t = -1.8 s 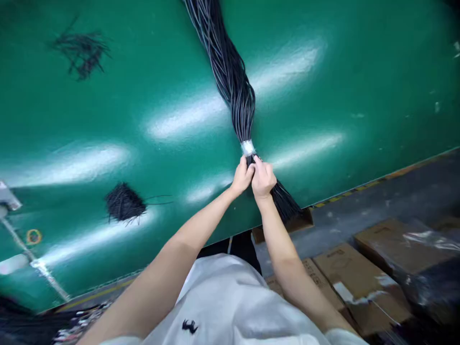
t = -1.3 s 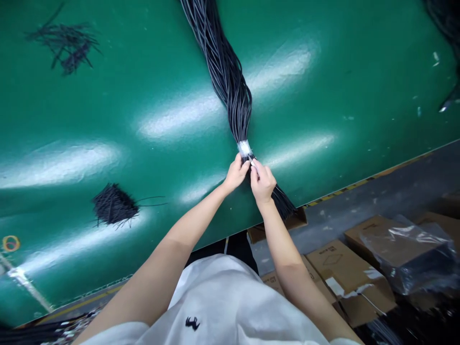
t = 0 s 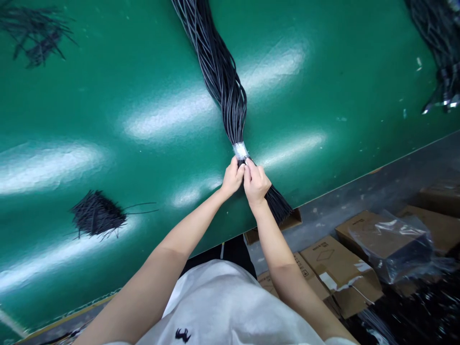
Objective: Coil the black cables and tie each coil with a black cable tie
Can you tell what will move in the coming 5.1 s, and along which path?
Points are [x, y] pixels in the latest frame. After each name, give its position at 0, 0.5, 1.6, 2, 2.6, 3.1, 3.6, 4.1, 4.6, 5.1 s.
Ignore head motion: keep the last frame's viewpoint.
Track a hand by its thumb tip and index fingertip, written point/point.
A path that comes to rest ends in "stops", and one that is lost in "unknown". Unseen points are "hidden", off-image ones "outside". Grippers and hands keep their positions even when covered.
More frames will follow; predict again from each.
long bundle of black cables: [226, 84] [222, 77] [227, 80] [227, 79] [226, 80] [226, 77] [224, 74] stops
right hand: [246, 166]/[247, 159] [246, 162]/[248, 160] [250, 161]/[249, 158] [251, 159]/[248, 157] [252, 158]/[248, 156] [253, 157]/[249, 156] stops

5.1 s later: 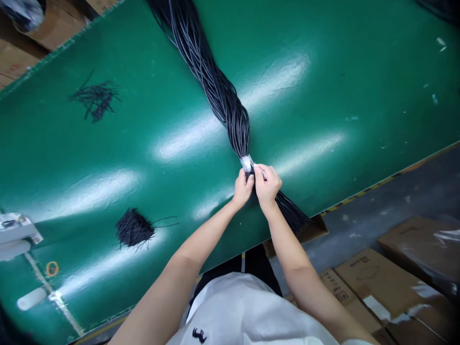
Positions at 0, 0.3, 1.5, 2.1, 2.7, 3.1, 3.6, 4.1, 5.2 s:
left hand: [253, 174]/[252, 169] [253, 172]/[241, 153] stops

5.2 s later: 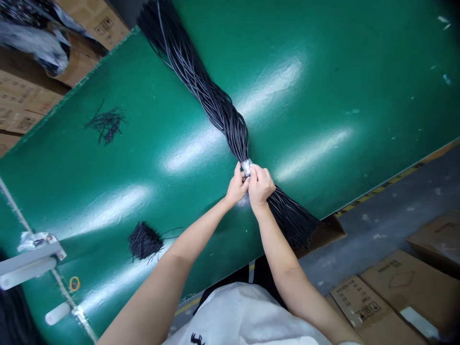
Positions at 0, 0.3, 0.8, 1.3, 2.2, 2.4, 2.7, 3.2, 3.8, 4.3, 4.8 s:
white utility knife: hidden hidden hidden hidden [296, 150] [306, 147] [302, 150] stops
clear plastic wrap band: [247, 167] [246, 167] [246, 167] [246, 167] [239, 172] [240, 173] [238, 164] [237, 168] [237, 168] [237, 168] [231, 210]
left hand: [251, 177]/[241, 159] [251, 177]/[241, 159] [250, 177]/[241, 159] [250, 176]/[242, 159] [245, 174]/[244, 164] [244, 173]/[245, 164] [246, 174]/[234, 159] [241, 171]/[239, 169] [240, 172]/[240, 173] [239, 173]/[240, 173] [222, 200]/[228, 202]
right hand: [253, 167]/[252, 165] [253, 167]/[252, 164] [253, 166]/[251, 163] [254, 167]/[253, 164] [299, 155]/[293, 150] [310, 152]/[304, 147] [301, 155]/[300, 147] [284, 168]/[278, 162] [240, 169]/[239, 167] [240, 158]/[240, 167] [243, 206]/[242, 188]

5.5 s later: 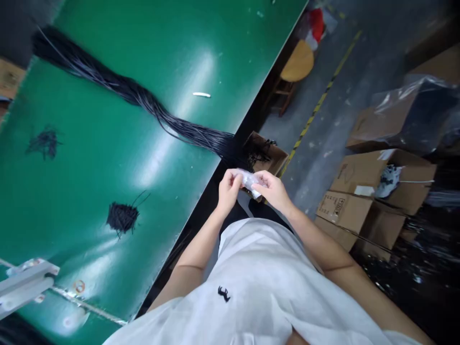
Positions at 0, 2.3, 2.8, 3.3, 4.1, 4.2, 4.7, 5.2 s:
long bundle of black cables: [137, 96] [137, 96] [149, 99] [154, 112] [153, 112] [152, 112] [150, 109] [149, 108]
left hand: [241, 173]/[242, 176] [222, 129]/[218, 130] [182, 119]/[179, 119] [177, 127]/[177, 129] [176, 129]/[176, 130] [176, 128]/[176, 130] [175, 126]/[176, 128] [173, 119]/[168, 118]

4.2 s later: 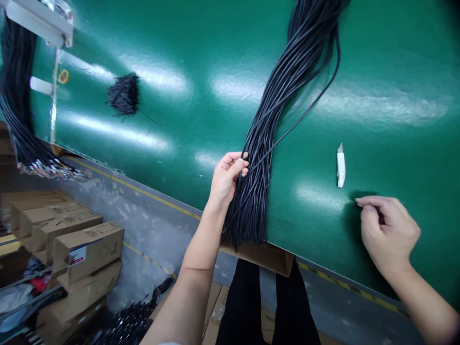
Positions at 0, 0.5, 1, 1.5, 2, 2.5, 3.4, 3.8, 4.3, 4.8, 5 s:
long bundle of black cables: [286, 80] [294, 68] [299, 68] [297, 79] [290, 80] [284, 67] [291, 57] [290, 61] [289, 66] [292, 57] [297, 53]
left hand: [246, 157]/[245, 155] [248, 156]/[248, 155] [264, 148]/[264, 134] [270, 151]/[264, 145] [260, 148]/[257, 144] [236, 133]/[239, 132] [251, 131]/[248, 138] [250, 130]/[251, 139] [250, 146]/[252, 136] [252, 140]/[256, 137] [259, 149]/[257, 134]
right hand: [369, 205]/[356, 203] [371, 205]/[358, 203] [374, 206]/[360, 205] [373, 206]/[358, 204] [370, 206]/[357, 204] [265, 142]/[266, 137] [269, 108]/[263, 126] [271, 107]/[262, 123] [272, 108]/[262, 118] [272, 108]/[265, 116] [273, 105]/[270, 115]

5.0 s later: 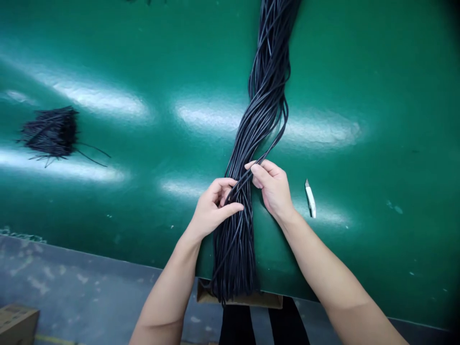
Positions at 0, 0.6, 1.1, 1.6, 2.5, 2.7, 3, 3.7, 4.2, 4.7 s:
long bundle of black cables: [262, 115] [260, 117] [260, 119] [260, 124] [270, 196] [265, 188] [293, 256] [333, 335] hidden hidden
left hand: [242, 203]/[236, 186] [223, 182]/[220, 181] [225, 187]/[225, 181] [236, 195]/[227, 183] outside/[217, 314] [242, 340]/[221, 306] outside outside [305, 316]/[266, 271] outside
right hand: [251, 164]/[247, 169] [236, 180]/[246, 179] [240, 182]/[242, 185] [238, 185]/[246, 193] [270, 299]/[264, 259] outside/[270, 340] outside outside [435, 316]/[383, 287] [387, 200]/[355, 198]

